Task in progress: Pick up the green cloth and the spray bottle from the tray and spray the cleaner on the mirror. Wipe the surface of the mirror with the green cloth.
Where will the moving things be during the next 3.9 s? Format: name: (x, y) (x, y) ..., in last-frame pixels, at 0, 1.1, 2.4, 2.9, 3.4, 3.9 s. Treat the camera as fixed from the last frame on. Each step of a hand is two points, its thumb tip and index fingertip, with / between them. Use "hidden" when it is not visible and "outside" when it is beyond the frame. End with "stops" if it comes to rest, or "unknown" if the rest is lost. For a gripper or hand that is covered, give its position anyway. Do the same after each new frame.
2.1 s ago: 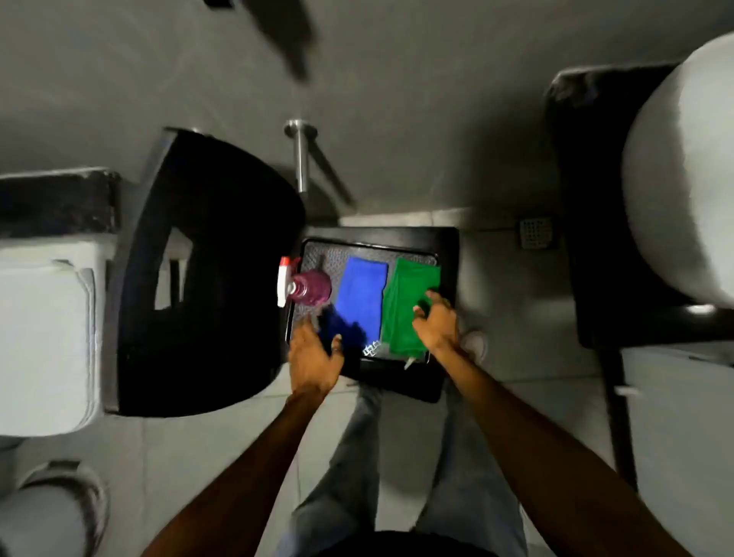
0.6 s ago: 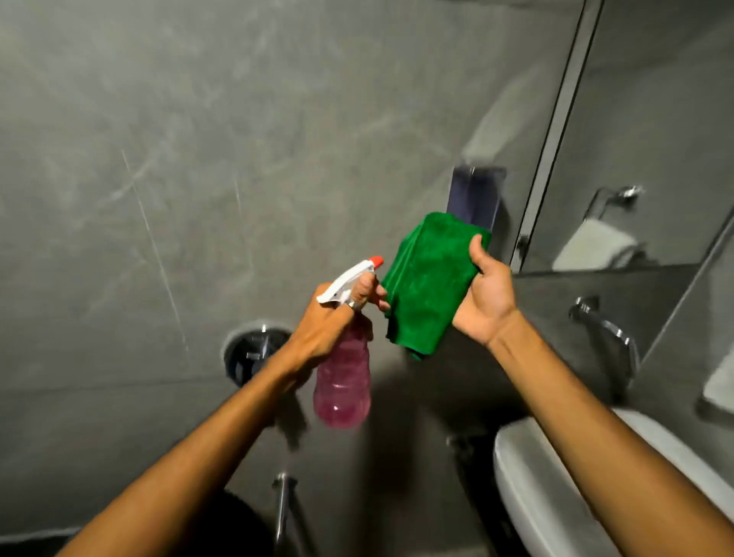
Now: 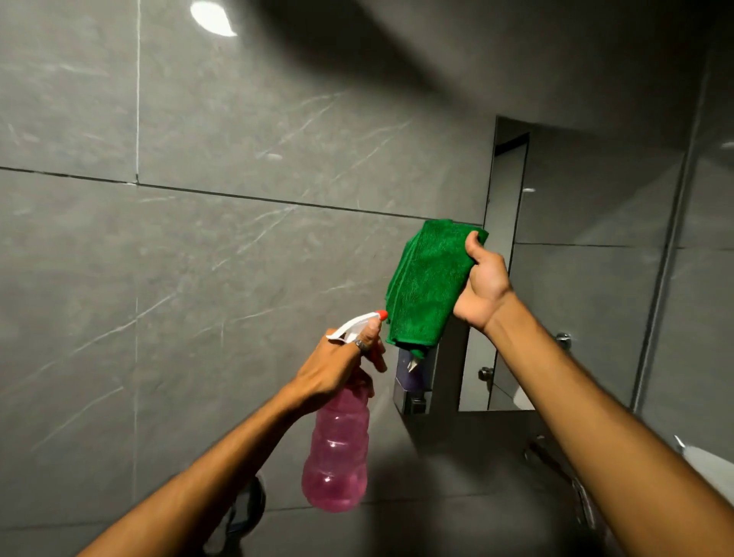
green cloth: (431, 284) (415, 321) outside (488, 516) (492, 372) (487, 373)
pink spray bottle: (341, 423) (300, 498) outside hidden hidden hidden
left hand: (377, 319)/(388, 310) (342, 390)/(354, 383) outside (407, 496)/(400, 445) (467, 275)/(472, 240) (471, 278)/(474, 241)
right hand: (471, 233)/(425, 239) (447, 274)/(405, 284) outside (508, 471)/(468, 472) (461, 350)/(491, 340) (461, 382)/(464, 353)

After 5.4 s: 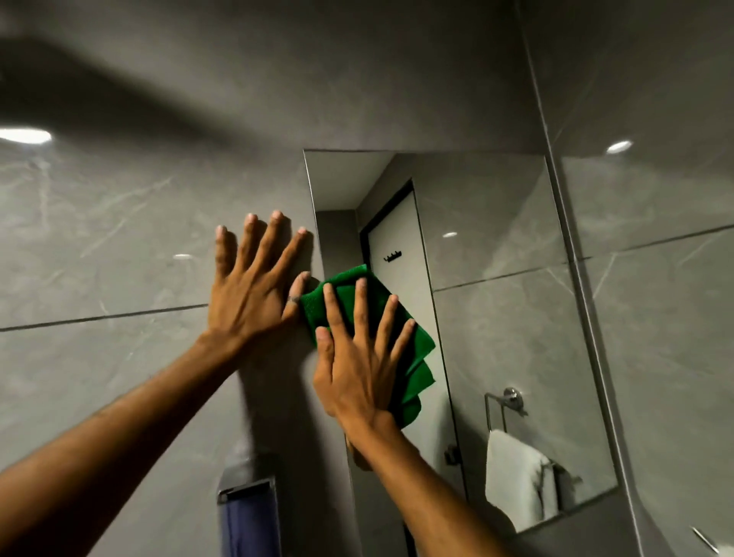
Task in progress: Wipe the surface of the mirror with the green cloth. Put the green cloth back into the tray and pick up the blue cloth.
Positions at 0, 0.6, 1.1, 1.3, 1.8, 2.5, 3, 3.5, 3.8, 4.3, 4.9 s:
green cloth: (372, 342) (459, 275) (530, 247) (455, 221) (387, 187) (490, 204) (295, 324) outside hidden hidden hidden
left hand: (305, 276)/(298, 230) (310, 241)/(300, 191) (312, 242)/(301, 193) (313, 241)/(302, 193) (311, 243)/(295, 194) (310, 243)/(294, 194) (256, 258)/(243, 245) outside unknown
right hand: (325, 328)/(335, 289) (430, 255)/(442, 223) (513, 211)/(524, 194) (427, 189)/(440, 162) (343, 170)/(350, 135) (464, 168)/(487, 150) (326, 249)/(306, 264) outside unknown

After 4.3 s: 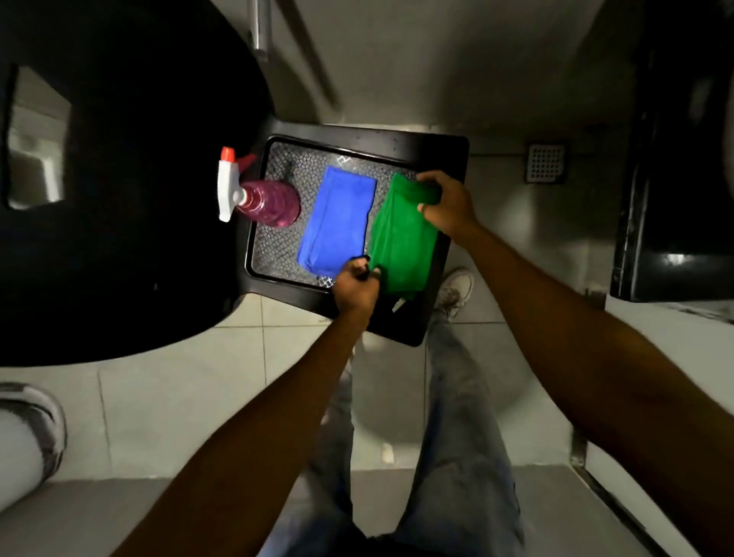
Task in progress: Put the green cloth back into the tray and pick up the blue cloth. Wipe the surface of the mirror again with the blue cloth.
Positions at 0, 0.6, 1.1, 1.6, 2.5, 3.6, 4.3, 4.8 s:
left hand: (372, 280)/(376, 268) (358, 236)/(355, 239) outside unknown
right hand: (425, 214)/(420, 187) (408, 217)/(407, 203) outside unknown

